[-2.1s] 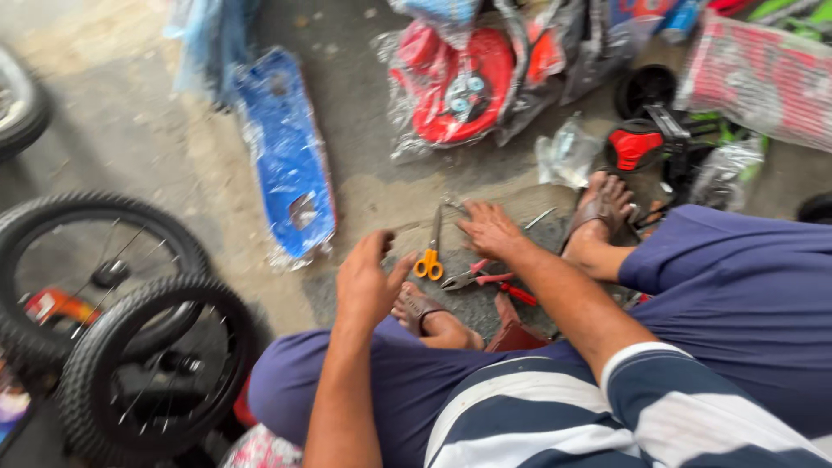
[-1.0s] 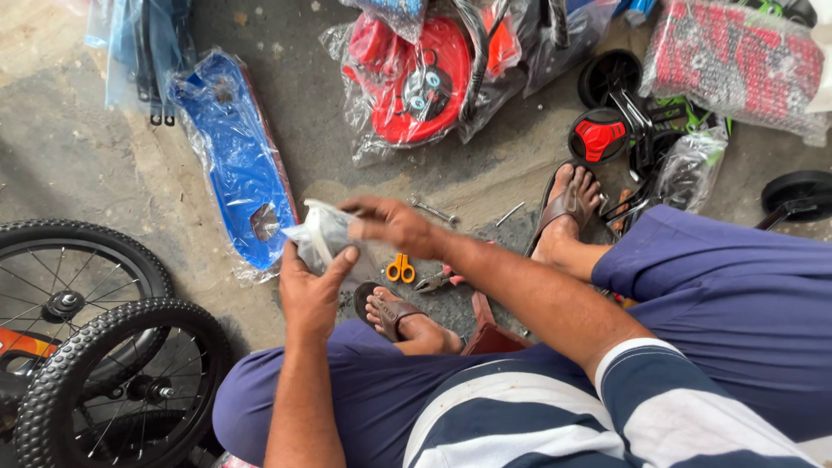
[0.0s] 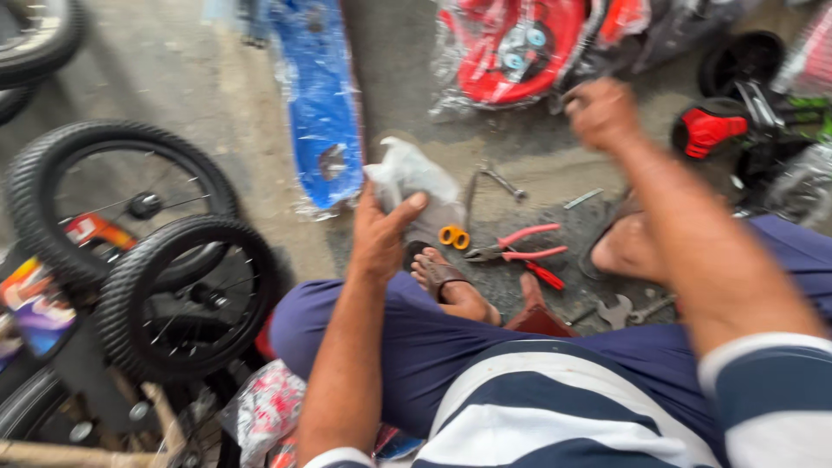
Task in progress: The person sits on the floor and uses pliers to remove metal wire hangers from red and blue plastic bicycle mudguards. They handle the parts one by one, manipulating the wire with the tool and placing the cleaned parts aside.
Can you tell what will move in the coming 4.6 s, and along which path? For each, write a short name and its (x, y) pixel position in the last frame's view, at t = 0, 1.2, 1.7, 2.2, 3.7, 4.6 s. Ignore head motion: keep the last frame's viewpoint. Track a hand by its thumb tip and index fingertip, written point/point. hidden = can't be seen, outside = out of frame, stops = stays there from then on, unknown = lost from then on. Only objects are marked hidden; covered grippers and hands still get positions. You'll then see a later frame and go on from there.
small clear bag of hardware: (413, 185) (521, 243) (542, 236) (535, 235) (455, 251) (496, 212)
left hand: (422, 199)/(404, 166) (465, 230)/(447, 198) (516, 229)/(484, 208) (512, 221)/(500, 210) (434, 203)/(432, 185) (458, 160)/(437, 144)
right hand: (569, 103)/(570, 94) (729, 262)/(739, 256) (753, 252)/(767, 252) outside (498, 203)/(493, 179) (533, 221)/(537, 169)

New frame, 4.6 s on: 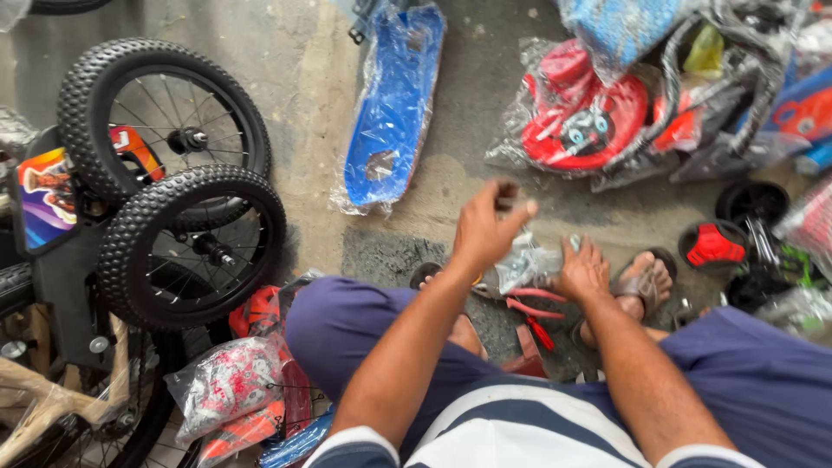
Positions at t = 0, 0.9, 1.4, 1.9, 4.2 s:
long light-blue plastic bag: hidden outside outside (680, 46) hidden
black metal bicycle carrier rack: hidden outside (517, 20) (620, 135) (578, 253)
left hand: (531, 208)/(511, 186) (417, 30)/(404, 20) (512, 126)/(479, 116) (574, 238)/(559, 223) unknown
right hand: (549, 283)/(569, 237) (532, 283)/(556, 235) (550, 222)/(572, 194) (584, 200)/(595, 160) (530, 237)/(535, 240)

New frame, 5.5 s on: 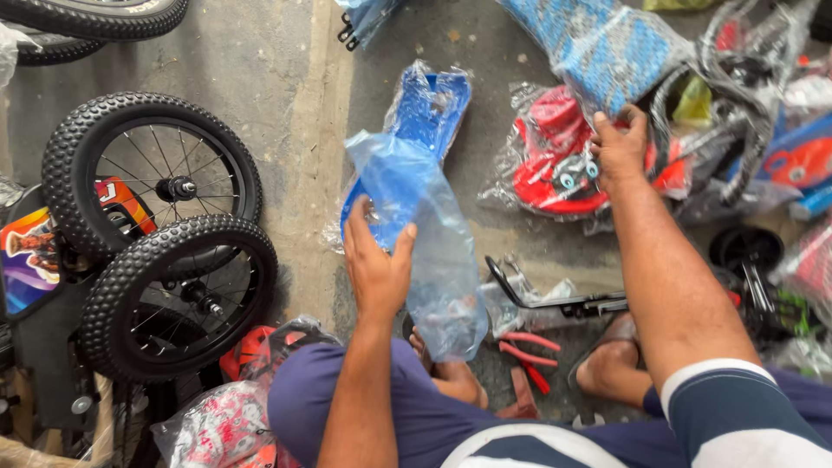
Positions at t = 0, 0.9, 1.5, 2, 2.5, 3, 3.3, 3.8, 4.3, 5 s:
long light-blue plastic bag: (419, 241) (406, 276) (406, 276) (406, 276) (406, 276) (399, 228) (413, 221) (402, 203) (466, 247) (336, 301)
bubble-wrapped blue and black pad: (601, 45) (572, 178) (585, 335) (575, 326) (519, 301) (619, 281) (685, 282) (662, 270) (743, 170) (697, 272)
left hand: (410, 227)/(362, 196) (511, 280)/(446, 207) (520, 359)/(518, 303) (543, 370)/(541, 328) (469, 313)/(457, 266) (445, 226)/(443, 219) (495, 297)/(487, 288) (480, 273)/(474, 267) (437, 272)/(444, 235) (440, 317)/(454, 288)
right hand: (597, 118)/(622, 108) (632, 220)/(676, 153) (663, 450)/(722, 401) (645, 381)/(639, 334) (564, 389)/(567, 318) (668, 380)/(707, 317) (709, 322)/(742, 289) (719, 326)/(751, 298) outside outside

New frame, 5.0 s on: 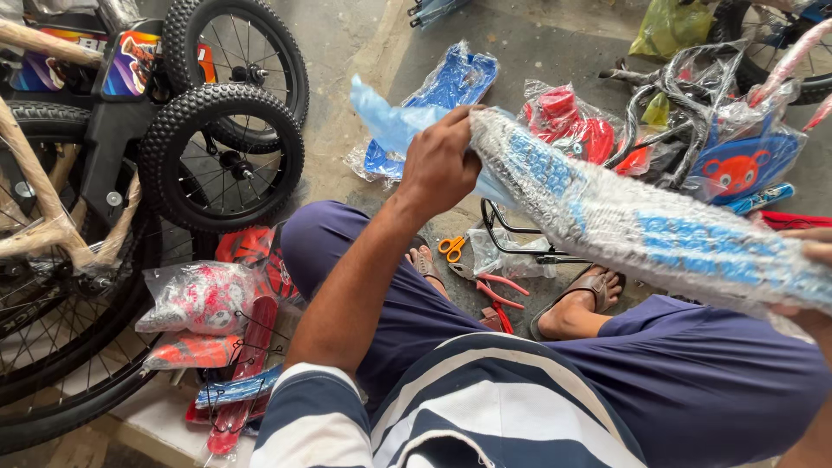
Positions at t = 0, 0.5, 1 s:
long light-blue plastic bag: (397, 124) (380, 148) (380, 142)
bubble-wrapped blue and black pad: (643, 221) (631, 215) (631, 208)
left hand: (473, 147)/(490, 122) (451, 151)/(469, 131) (461, 151)/(461, 130)
right hand: (766, 288)/(765, 259) (757, 246)/(761, 228) (725, 260)/(731, 215)

